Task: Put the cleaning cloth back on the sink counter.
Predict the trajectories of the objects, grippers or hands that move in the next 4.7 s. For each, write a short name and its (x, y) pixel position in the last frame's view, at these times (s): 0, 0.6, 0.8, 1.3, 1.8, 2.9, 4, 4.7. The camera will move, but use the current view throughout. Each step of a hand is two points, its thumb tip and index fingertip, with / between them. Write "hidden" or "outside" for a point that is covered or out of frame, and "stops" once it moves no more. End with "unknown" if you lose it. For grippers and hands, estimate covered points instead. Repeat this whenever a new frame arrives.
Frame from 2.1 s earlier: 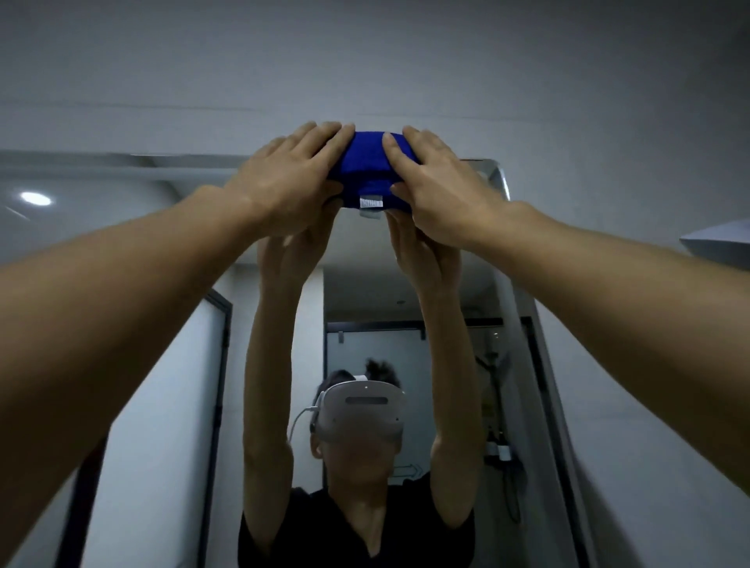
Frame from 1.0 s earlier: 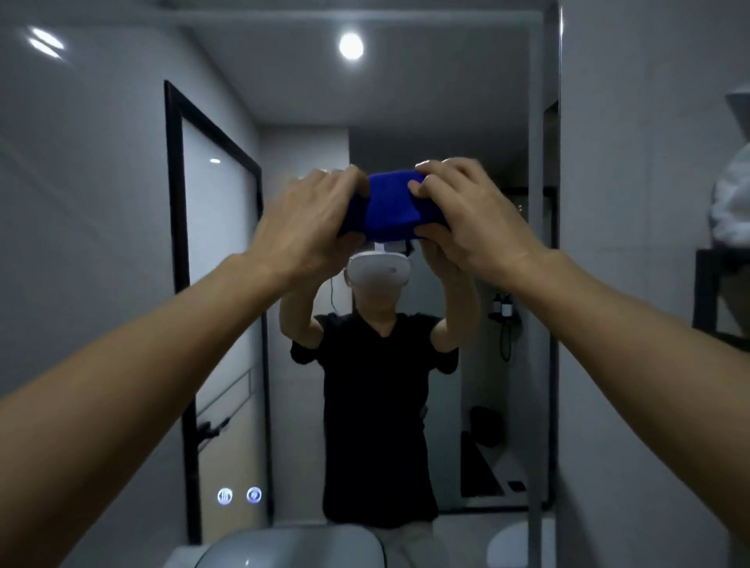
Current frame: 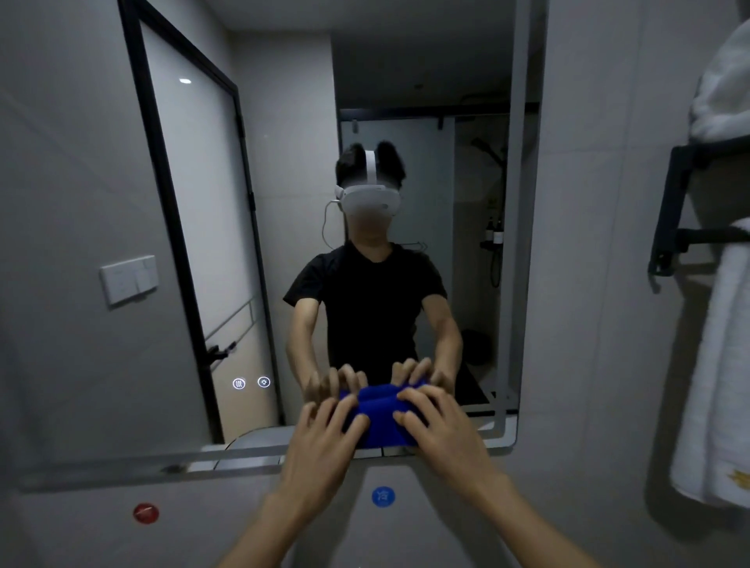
blue cleaning cloth: (381, 420) (381, 453) (379, 385) (363, 174) outside outside (236, 132) (276, 403)
left hand: (347, 456)/(358, 423) (347, 498)/(361, 456) (345, 415)/(359, 379) (323, 219)/(336, 167) (302, 25)/outside outside (202, 157)/(199, 108) (233, 443)/(247, 399)
right hand: (407, 440)/(401, 413) (404, 480)/(396, 446) (406, 404)/(400, 371) (399, 200)/(387, 154) (382, 5)/outside outside (279, 167)/(266, 111) (318, 402)/(303, 380)

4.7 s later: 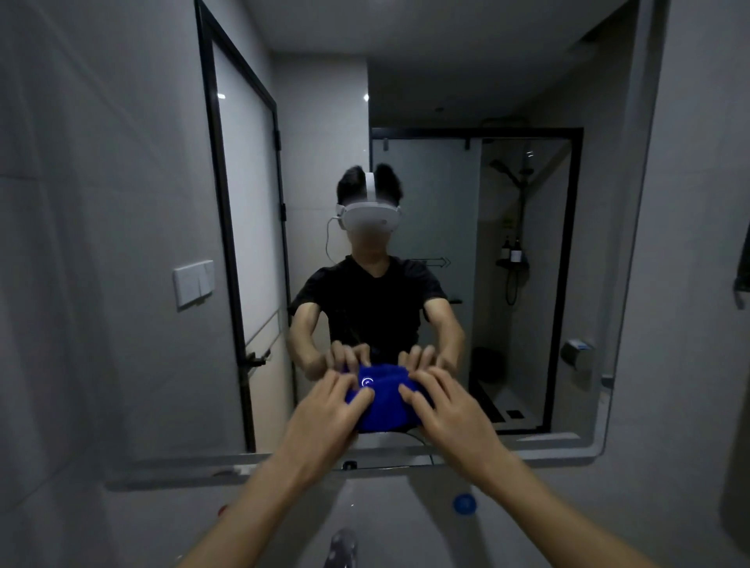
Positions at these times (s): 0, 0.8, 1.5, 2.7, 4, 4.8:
blue cleaning cloth: (386, 403) (385, 408) (372, 129) outside (287, 192) (311, 468)
left hand: (345, 442)/(362, 398) (358, 448)/(367, 404) (339, 147)/(341, 102) outside (246, 220)/(256, 172) (275, 503)/(292, 453)
right hand: (423, 404)/(411, 382) (422, 427)/(410, 392) (417, 148)/(399, 102) outside (329, 211)/(319, 168) (344, 490)/(331, 455)

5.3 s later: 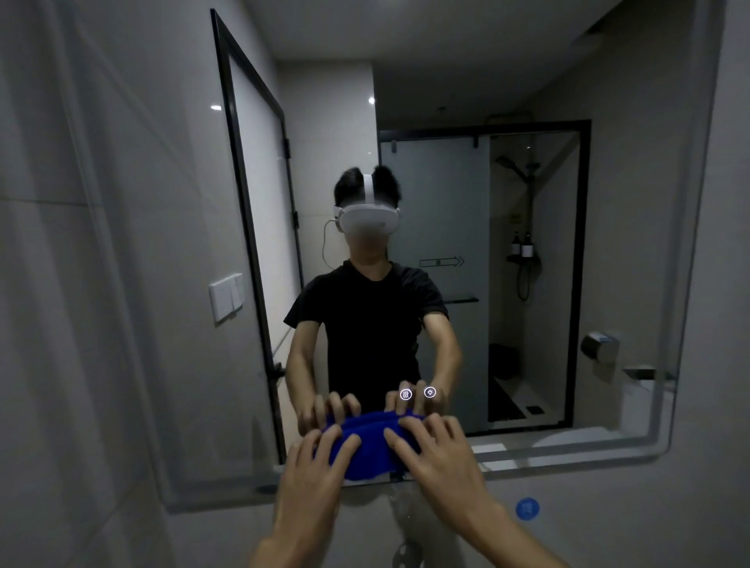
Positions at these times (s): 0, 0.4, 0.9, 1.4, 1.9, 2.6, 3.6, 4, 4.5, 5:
blue cleaning cloth: (371, 450) (362, 282) (350, 94) outside outside outside (229, 108) (244, 246) (277, 424) (287, 489)
left hand: (333, 509)/(351, 440) (319, 317)/(333, 270) (313, 123)/(313, 77) outside outside outside (194, 134)/(193, 78) (200, 281)/(212, 236) (235, 458)/(248, 413) (250, 555)/(268, 489)
right hand: (409, 453)/(392, 429) (413, 294)/(389, 256) (399, 125)/(381, 67) outside outside outside (274, 137)/(251, 70) (290, 265)/(273, 219) (323, 434)/(305, 400) (331, 518)/(313, 473)

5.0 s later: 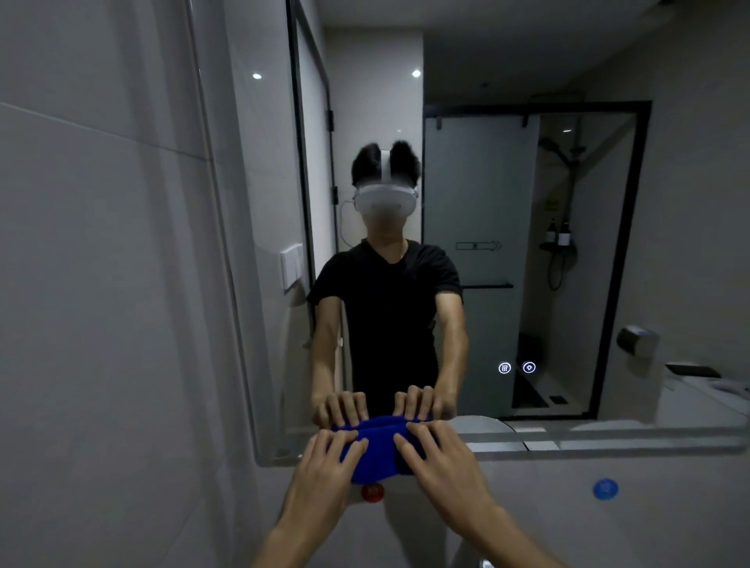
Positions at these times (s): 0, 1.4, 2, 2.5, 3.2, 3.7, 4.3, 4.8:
blue cleaning cloth: (380, 452) outside outside outside (282, 176) (302, 362) (308, 450) (293, 357)
left hand: (346, 510)/(364, 450) outside outside outside (262, 222)/(248, 160) (268, 391)/(277, 357) (270, 517)/(285, 453) (260, 401)/(268, 351)
right hand: (422, 482)/(407, 438) outside outside outside (335, 215)/(302, 165) (345, 378)/(325, 353) (344, 480)/(319, 448) (331, 364)/(311, 346)

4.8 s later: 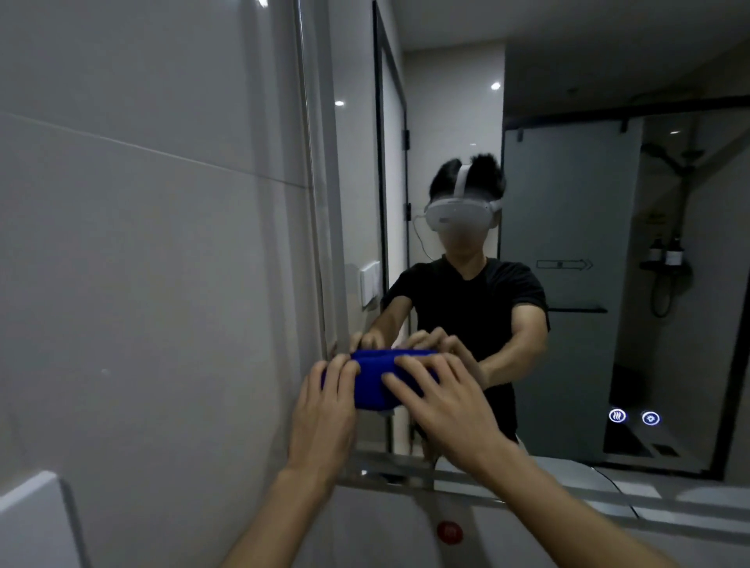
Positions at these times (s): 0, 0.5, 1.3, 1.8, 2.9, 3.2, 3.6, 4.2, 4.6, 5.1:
blue cleaning cloth: (376, 381) (362, 177) outside outside (702, 70) (671, 235) (717, 406) outside outside outside
left hand: (342, 421)/(352, 372) (326, 221)/(329, 158) (312, 14)/outside outside (635, 110)/(683, 23) (587, 256)/(630, 208) (665, 420)/(664, 372) (671, 544)/(654, 563) outside outside
right hand: (415, 392)/(395, 372) (415, 201)/(382, 150) outside outside (740, 114)/(749, 31) (733, 270)/(715, 217) outside/(723, 378) outside outside outside

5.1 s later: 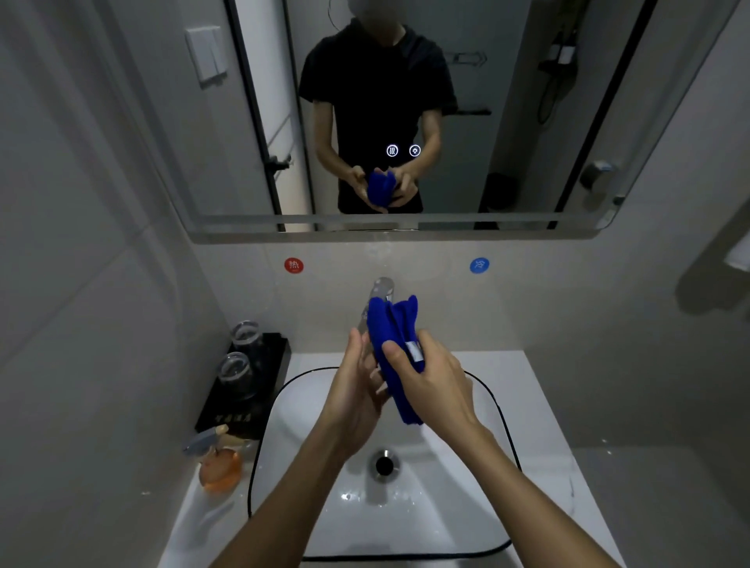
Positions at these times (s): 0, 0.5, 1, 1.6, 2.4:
blue cleaning cloth: (396, 355) (394, 365) (420, 373) (353, 408) outside
left hand: (357, 331)/(393, 325) (367, 333)/(384, 330) (422, 332)/(425, 325) (329, 355)/(346, 368) (148, 538)/(159, 528)
right hand: (389, 340)/(408, 361) (426, 327)/(421, 347) (454, 353)/(408, 355) (375, 384)/(368, 381) (185, 560)/(177, 529)

